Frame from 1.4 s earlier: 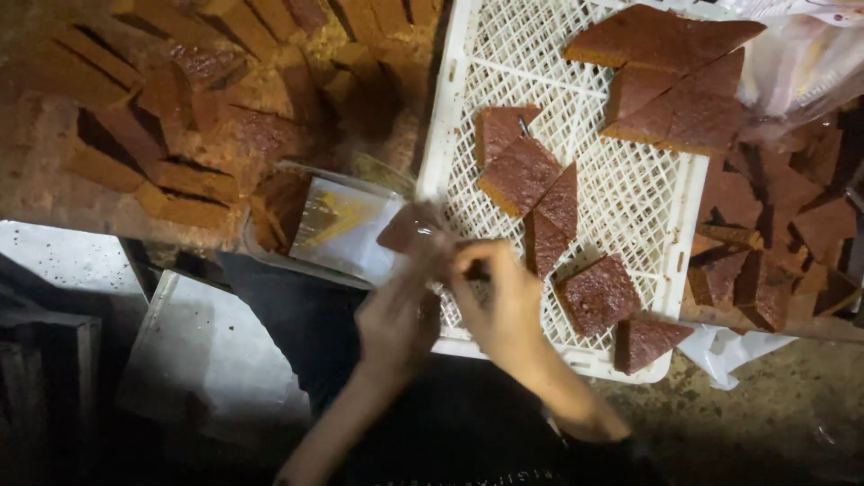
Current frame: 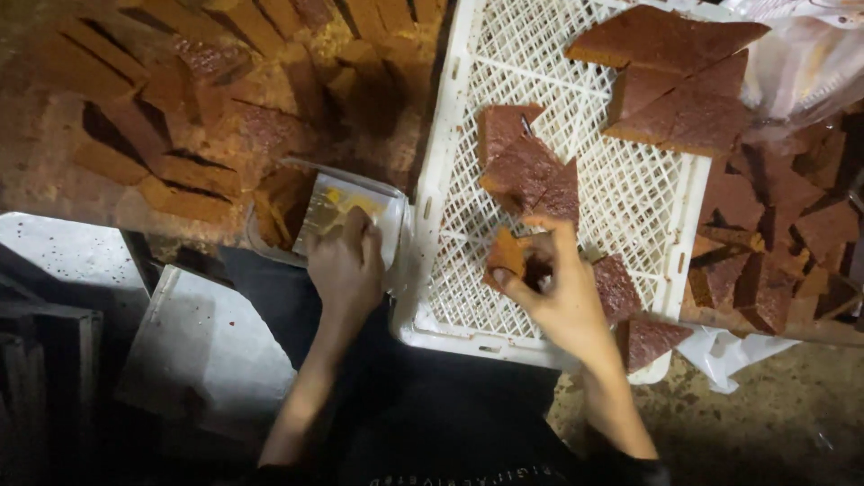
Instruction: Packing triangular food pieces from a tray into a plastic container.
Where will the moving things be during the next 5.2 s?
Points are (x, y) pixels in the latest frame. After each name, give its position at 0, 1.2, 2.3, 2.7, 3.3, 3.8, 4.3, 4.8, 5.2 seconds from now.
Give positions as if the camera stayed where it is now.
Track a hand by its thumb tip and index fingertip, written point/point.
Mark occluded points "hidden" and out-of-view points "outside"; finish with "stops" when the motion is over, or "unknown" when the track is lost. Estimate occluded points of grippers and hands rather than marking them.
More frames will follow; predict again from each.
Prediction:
triangular brown cake piece: (506, 257) (468, 201) hidden hidden hidden hidden hidden hidden hidden
triangular brown cake piece: (532, 167) (532, 167) (496, 203) (442, 252) hidden hidden hidden hidden hidden
triangular brown cake piece: (504, 127) (504, 127) (504, 127) (504, 127) (504, 127) (504, 127) (479, 146) (393, 233) hidden
left hand: (377, 224)/(370, 234) (453, 317)/(460, 294) (376, 254)/(368, 234) (390, 259)/(407, 220) (416, 280)/(419, 261) (388, 234)/(371, 253) (370, 257)/(386, 227) (456, 332)/(476, 296) (407, 245)/(395, 232)
right hand: (496, 276)/(522, 225) (538, 258)/(502, 215) (497, 224)/(513, 219) (465, 288)/(480, 262) (543, 150)/(585, 76) (531, 106)/(537, 80) (472, 169)/(471, 147) (464, 250)/(449, 214) (486, 167)/(502, 110)

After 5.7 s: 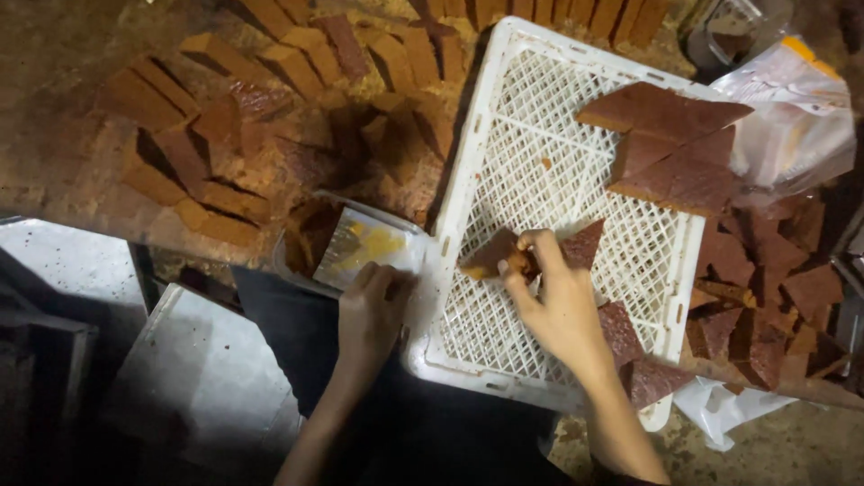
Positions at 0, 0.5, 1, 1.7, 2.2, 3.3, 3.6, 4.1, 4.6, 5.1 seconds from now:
triangular brown cake piece: (491, 255) (469, 265) (409, 269) hidden hidden hidden hidden hidden hidden hidden
triangular brown cake piece: (583, 246) (583, 246) (583, 246) (596, 241) (506, 252) (476, 253) hidden hidden hidden hidden
triangular brown cake piece: (603, 111) (603, 111) (603, 111) (603, 111) (603, 111) (603, 111) (567, 143) (510, 194) (530, 210) (546, 250)
triangular brown cake piece: (643, 105) (643, 105) (643, 105) (643, 105) (643, 105) (643, 105) (605, 131) (541, 173) (540, 200) (540, 200)
triangular brown cake piece: (640, 153) (640, 153) (640, 153) (640, 153) (640, 153) (640, 153) (612, 179) (558, 229) (558, 243) (556, 267)
triangular brown cake piece: (648, 182) (648, 182) (648, 182) (648, 182) (648, 182) (648, 182) (622, 212) (579, 261) (590, 263) (590, 263)
triangular brown cake piece: (689, 180) (689, 180) (689, 180) (689, 180) (689, 180) (689, 180) (669, 197) (638, 224) (618, 230) (618, 230)
triangular brown cake piece: (713, 196) (713, 196) (713, 196) (713, 196) (713, 196) (713, 196) (713, 196) (651, 240) (636, 246) (636, 246)
left hand: (415, 278)/(402, 282) (386, 279)/(399, 264) (430, 317)/(435, 280) (430, 271)/(393, 299) (417, 261)/(387, 287) (495, 362)/(501, 327) (538, 381)/(559, 354) (534, 380)/(554, 356) (352, 272)/(346, 278) (414, 286)/(384, 300)
right hand: (498, 280)/(513, 258) (491, 294)/(501, 270) (447, 303)/(458, 284) (537, 257)/(567, 241) (523, 262)/(556, 234) (509, 274)/(458, 221) (588, 66)/(650, 3) (559, 161)/(577, 149) (486, 265)/(507, 233) (540, 232)/(517, 219)

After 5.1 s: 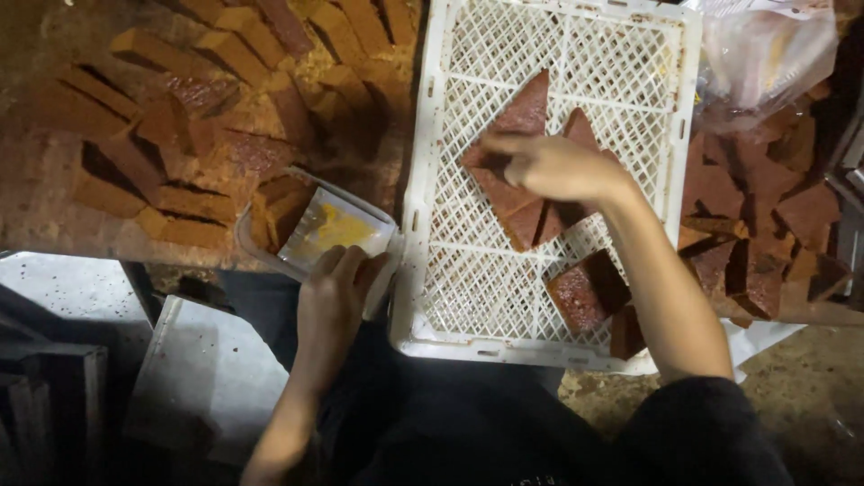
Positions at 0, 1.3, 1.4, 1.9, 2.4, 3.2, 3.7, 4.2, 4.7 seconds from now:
triangular brown cake piece: (510, 203) (409, 240) (435, 225) hidden hidden hidden hidden hidden hidden
triangular brown cake piece: (497, 146) (497, 146) (497, 146) (503, 162) (415, 248) hidden hidden hidden hidden
triangular brown cake piece: (520, 124) (520, 124) (520, 124) (520, 124) (520, 124) (520, 124) (497, 159) (413, 234) (408, 245)
left hand: (390, 262)/(359, 280) (450, 337)/(468, 303) (433, 327)/(434, 299) (388, 256)/(362, 279) (366, 267)/(371, 230) (398, 272)/(395, 263) (363, 254)/(357, 255) (373, 262)/(380, 225) (445, 334)/(464, 308)
right hand: (505, 186)/(483, 177) (479, 266)/(442, 220) (476, 258)/(419, 217) (471, 188)/(496, 159) (448, 274)/(464, 237) (522, 149)/(567, 77) (486, 194)/(501, 149) (422, 259)/(446, 229) (443, 249)/(434, 219)

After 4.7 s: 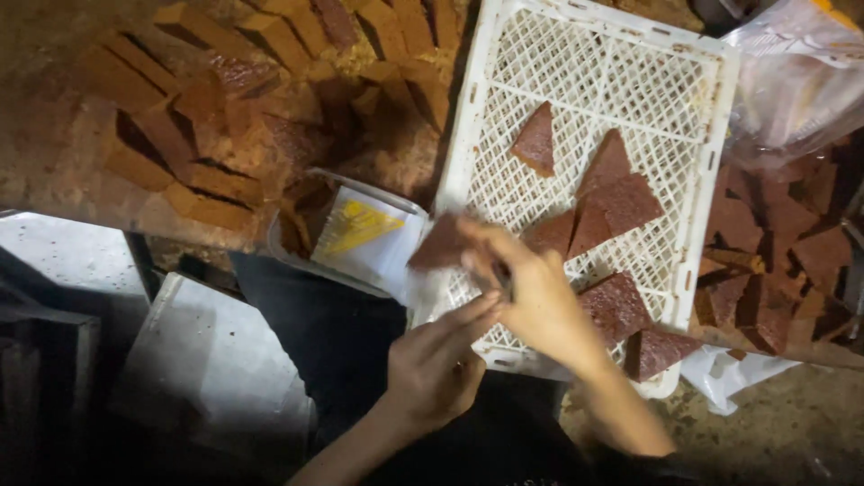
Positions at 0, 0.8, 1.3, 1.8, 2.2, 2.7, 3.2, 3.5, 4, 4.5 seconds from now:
triangular brown cake piece: (551, 234) (550, 230) (430, 261) (539, 58) hidden hidden hidden hidden hidden hidden
triangular brown cake piece: (589, 229) (589, 229) (589, 229) (589, 229) (592, 220) (540, 222) (441, 245) (456, 227) (469, 142) hidden
left hand: (475, 338)/(498, 314) (374, 251)/(365, 233) (413, 255)/(421, 223) (467, 297)/(447, 263) (418, 237)/(384, 265) (411, 236)/(392, 260) (395, 255)/(408, 221) (464, 323)/(476, 316) (429, 308)/(440, 300) (431, 249)/(413, 244)
right hand: (477, 252)/(469, 222) (541, 259)/(569, 227) (432, 306)/(435, 271) (573, 217)/(578, 197) (561, 241)/(587, 233) (547, 233)/(571, 206) (471, 279)/(469, 265) (478, 262)/(481, 237) (550, 211)/(517, 198) (505, 187)/(521, 157)

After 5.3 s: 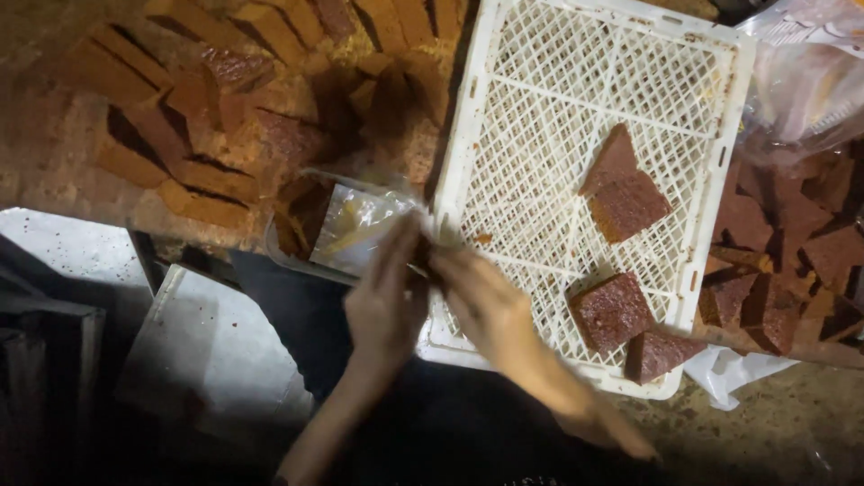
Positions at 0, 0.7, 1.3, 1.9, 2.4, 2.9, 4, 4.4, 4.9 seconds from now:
triangular brown cake piece: (613, 155) (611, 138) (534, 176) (442, 250) (416, 247) hidden hidden hidden hidden
triangular brown cake piece: (620, 198) (620, 198) (620, 198) (620, 198) (620, 198) (620, 198) (446, 267) (501, 238) hidden
triangular brown cake piece: (643, 215) (643, 215) (643, 215) (643, 215) (643, 215) (643, 215) (643, 215) (559, 225) (515, 230)
left hand: (417, 273)/(424, 241) (425, 245)/(404, 255) (392, 245)/(384, 248) (402, 250)/(405, 225) (453, 298)/(465, 273) (422, 257)/(415, 237) (413, 272)/(433, 226) (468, 335)/(460, 313) (418, 238)/(395, 265)
right hand: (441, 281)/(434, 263) (597, 149)/(637, 122) (547, 194)/(553, 185) (470, 293)/(469, 302) (468, 288)/(465, 290) (577, 196)/(618, 138) (442, 296)/(443, 269) (550, 284)/(510, 261) (487, 266)/(524, 214)

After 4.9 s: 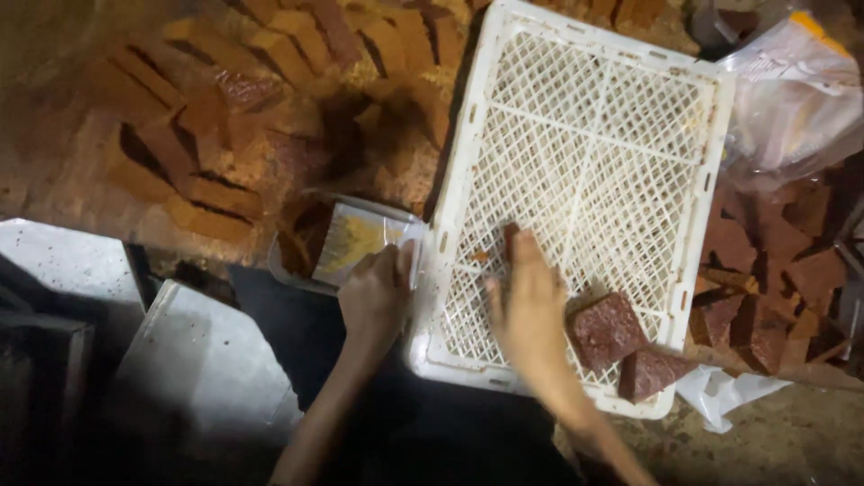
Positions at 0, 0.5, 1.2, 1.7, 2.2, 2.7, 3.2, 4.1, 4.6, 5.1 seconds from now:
triangular brown cake piece: (513, 240) (499, 271) (420, 275) (477, 302) hidden hidden hidden hidden hidden hidden
triangular brown cake piece: (597, 323) (597, 323) (597, 323) (597, 323) (587, 313) (531, 253) (557, 227) (445, 271) (432, 264) (442, 303)
triangular brown cake piece: (620, 340) (620, 340) (620, 340) (620, 340) (610, 324) (560, 246) (560, 256) stops
left hand: (418, 247)/(394, 274) (388, 252)/(384, 255) (422, 268)/(419, 234) (475, 354)/(486, 323) (420, 255)/(403, 260) (422, 253)/(410, 251) (392, 265)/(388, 252) (391, 263)/(402, 224) (399, 272)/(412, 222) (491, 377)/(508, 343)
right hand: (484, 276)/(521, 225) (484, 285)/(518, 257) (443, 309)/(428, 300) (504, 299)/(472, 264) (565, 347)/(568, 296) (504, 306)/(508, 276) (571, 245)/(587, 225) (460, 307)/(477, 272) (438, 304)/(439, 272) (512, 308)/(471, 279)

